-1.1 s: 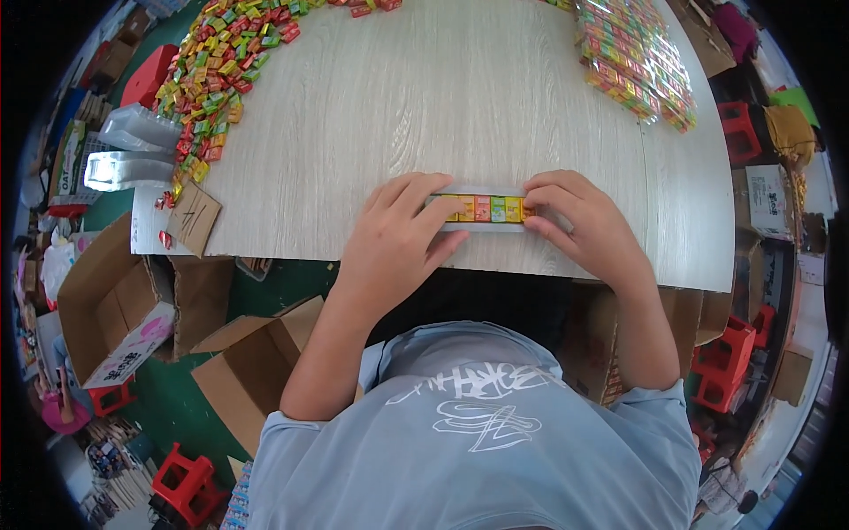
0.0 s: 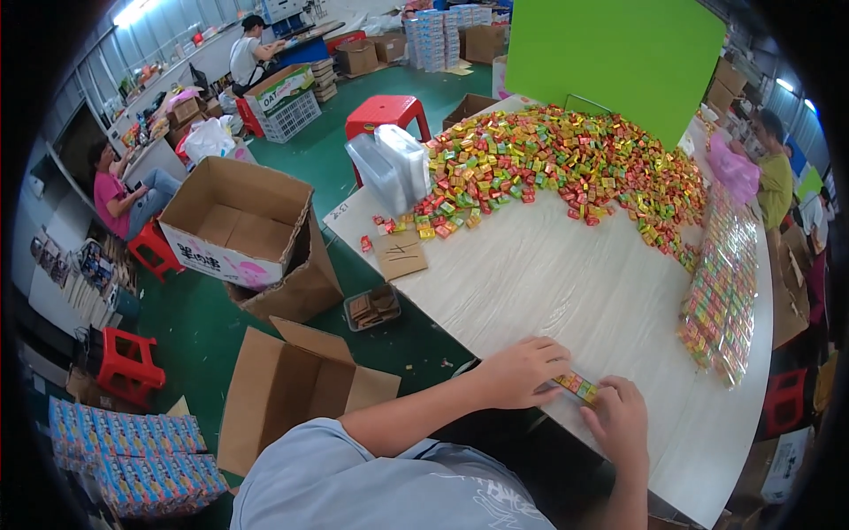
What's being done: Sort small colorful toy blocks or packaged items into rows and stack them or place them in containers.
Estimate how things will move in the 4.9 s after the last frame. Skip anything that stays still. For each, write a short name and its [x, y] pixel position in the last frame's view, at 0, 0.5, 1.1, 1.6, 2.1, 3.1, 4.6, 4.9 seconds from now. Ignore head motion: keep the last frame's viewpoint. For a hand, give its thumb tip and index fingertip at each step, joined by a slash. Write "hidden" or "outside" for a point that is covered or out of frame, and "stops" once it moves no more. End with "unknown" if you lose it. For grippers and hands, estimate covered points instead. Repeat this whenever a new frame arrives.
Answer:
clear tray filled with colorful candies: [573, 384] [570, 386] [566, 386] [567, 385] [727, 370] [722, 370] [721, 360] [721, 360]
left hand: [556, 394]/[563, 375] [552, 396]/[560, 376] [549, 398]/[557, 379] [545, 400]/[564, 369] [539, 394]/[562, 350] [547, 396]/[565, 356] [574, 240]/[579, 206] [580, 241]/[592, 213]
right hand: [586, 411]/[600, 399] [578, 411]/[595, 401] [580, 409]/[593, 402] [585, 409]/[597, 401] [709, 366]/[713, 362] [698, 371]/[721, 350] [592, 237]/[591, 220] [599, 232]/[593, 225]

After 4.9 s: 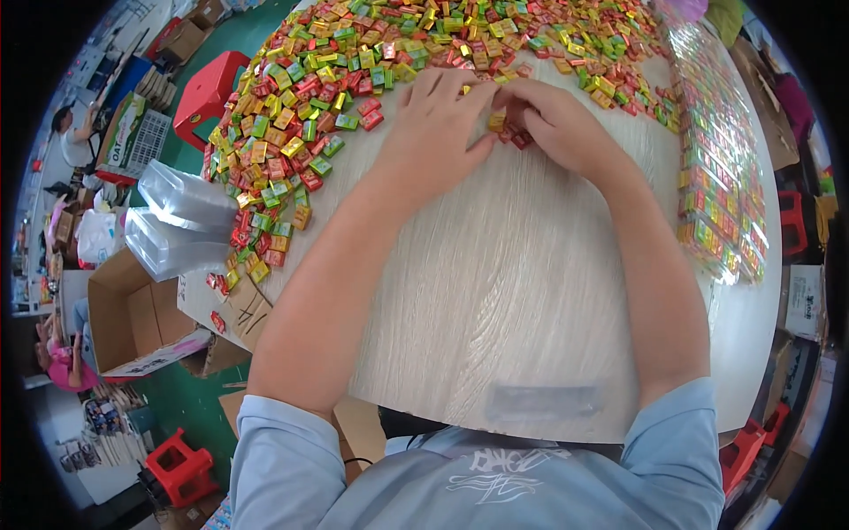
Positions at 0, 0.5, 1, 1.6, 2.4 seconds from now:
orange wrapped candy: [496, 122] [486, 129] [491, 144] stops
left hand: [490, 139]/[493, 88] [485, 144]/[493, 118] [497, 159]/[502, 116] [467, 124]/[457, 81] [479, 136]/[473, 97]
right hand: [517, 111]/[502, 103] [513, 130]/[517, 124] [506, 127]/[504, 117] [505, 105]/[491, 77] [519, 95]/[511, 93]

